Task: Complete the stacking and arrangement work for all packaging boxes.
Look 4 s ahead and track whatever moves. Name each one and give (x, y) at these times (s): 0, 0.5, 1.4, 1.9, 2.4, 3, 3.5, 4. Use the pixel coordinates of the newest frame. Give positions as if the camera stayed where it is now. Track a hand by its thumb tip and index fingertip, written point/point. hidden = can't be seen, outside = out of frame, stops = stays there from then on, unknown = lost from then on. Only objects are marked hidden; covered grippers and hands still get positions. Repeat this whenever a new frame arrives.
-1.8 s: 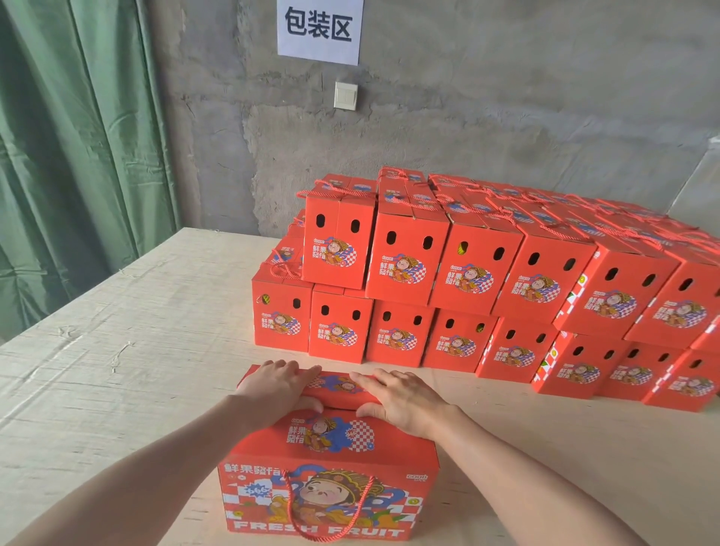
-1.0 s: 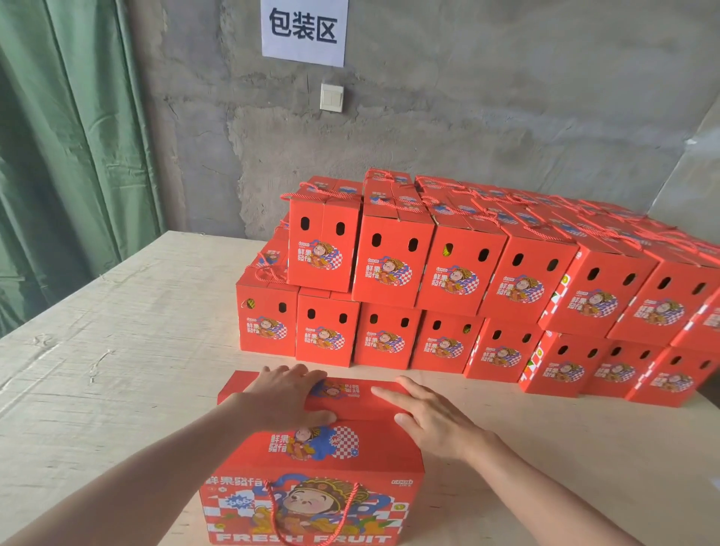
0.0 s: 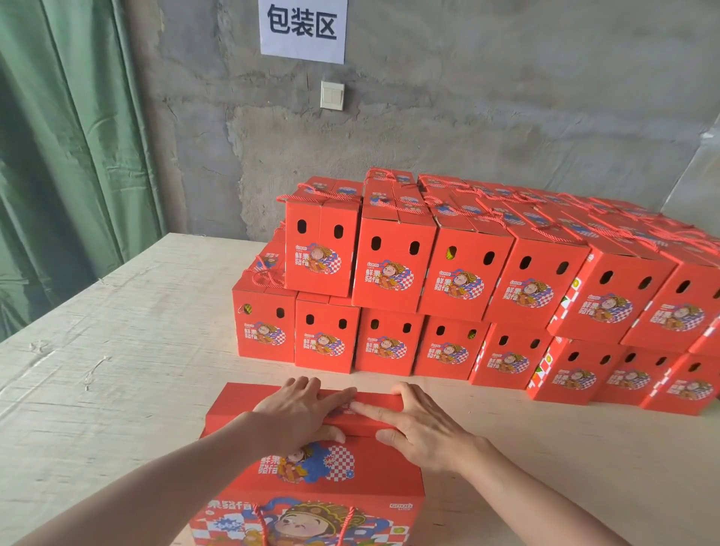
red fresh fruit gift box with rope handles: (312, 476) (305, 480) (304, 484) (307, 470) (289, 475) (293, 463) (287, 469) (298, 465)
left hand: (346, 437)/(357, 380) (265, 424)/(288, 379) (261, 428)/(281, 381) (293, 455)/(292, 400) (278, 456)/(288, 450) (179, 355)/(206, 373) (152, 390)/(224, 399) (208, 418)/(204, 377)
right hand: (374, 429)/(351, 403) (375, 427)/(353, 405) (377, 425)/(367, 386) (312, 426)/(330, 413) (300, 444)/(321, 386) (407, 400)/(402, 416) (384, 505)/(389, 419) (385, 422)/(375, 407)

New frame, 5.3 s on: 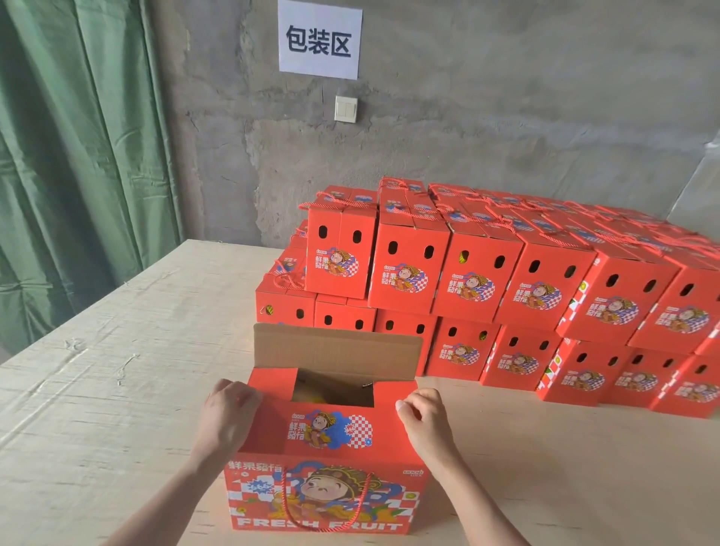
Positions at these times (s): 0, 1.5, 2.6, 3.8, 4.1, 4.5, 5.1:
left hand: (254, 392)/(260, 400) (297, 398)/(266, 372) (300, 398)/(313, 358) (297, 395)/(316, 365) (292, 395)/(311, 364) (264, 397)/(271, 372) (305, 374)/(302, 367)
right hand: (399, 402)/(400, 412) (394, 409)/(399, 387) (387, 402)/(365, 381) (326, 403)/(321, 370) (323, 403)/(314, 372) (325, 405)/(313, 374) (325, 404)/(308, 376)

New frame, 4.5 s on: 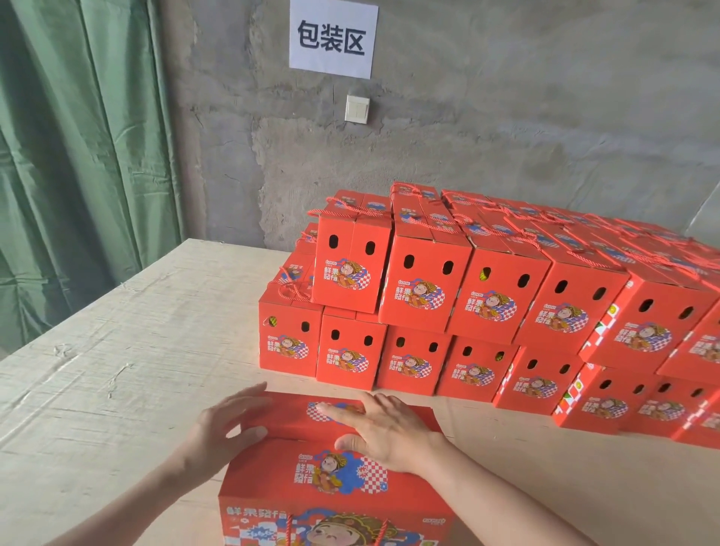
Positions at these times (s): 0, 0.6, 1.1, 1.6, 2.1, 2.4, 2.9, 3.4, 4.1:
red fresh fruit gift box with rope handles: (338, 486) (338, 491) (339, 489) (341, 492) (339, 493) (342, 497) (337, 501) (355, 441) (370, 377)
left hand: (265, 427)/(275, 399) (312, 404)/(308, 392) (344, 433)/(359, 392) (340, 424)/(354, 392) (334, 459)/(321, 415) (331, 448)/(320, 405) (291, 451)/(287, 445) (328, 427)/(329, 376) (309, 395)/(330, 347)
right hand: (334, 441)/(320, 402) (334, 440)/(315, 406) (398, 441)/(372, 418) (388, 450)/(374, 411) (387, 445)/(370, 419) (390, 450)/(389, 415) (327, 512)/(382, 443) (412, 444)/(406, 390) (427, 415)/(405, 359)

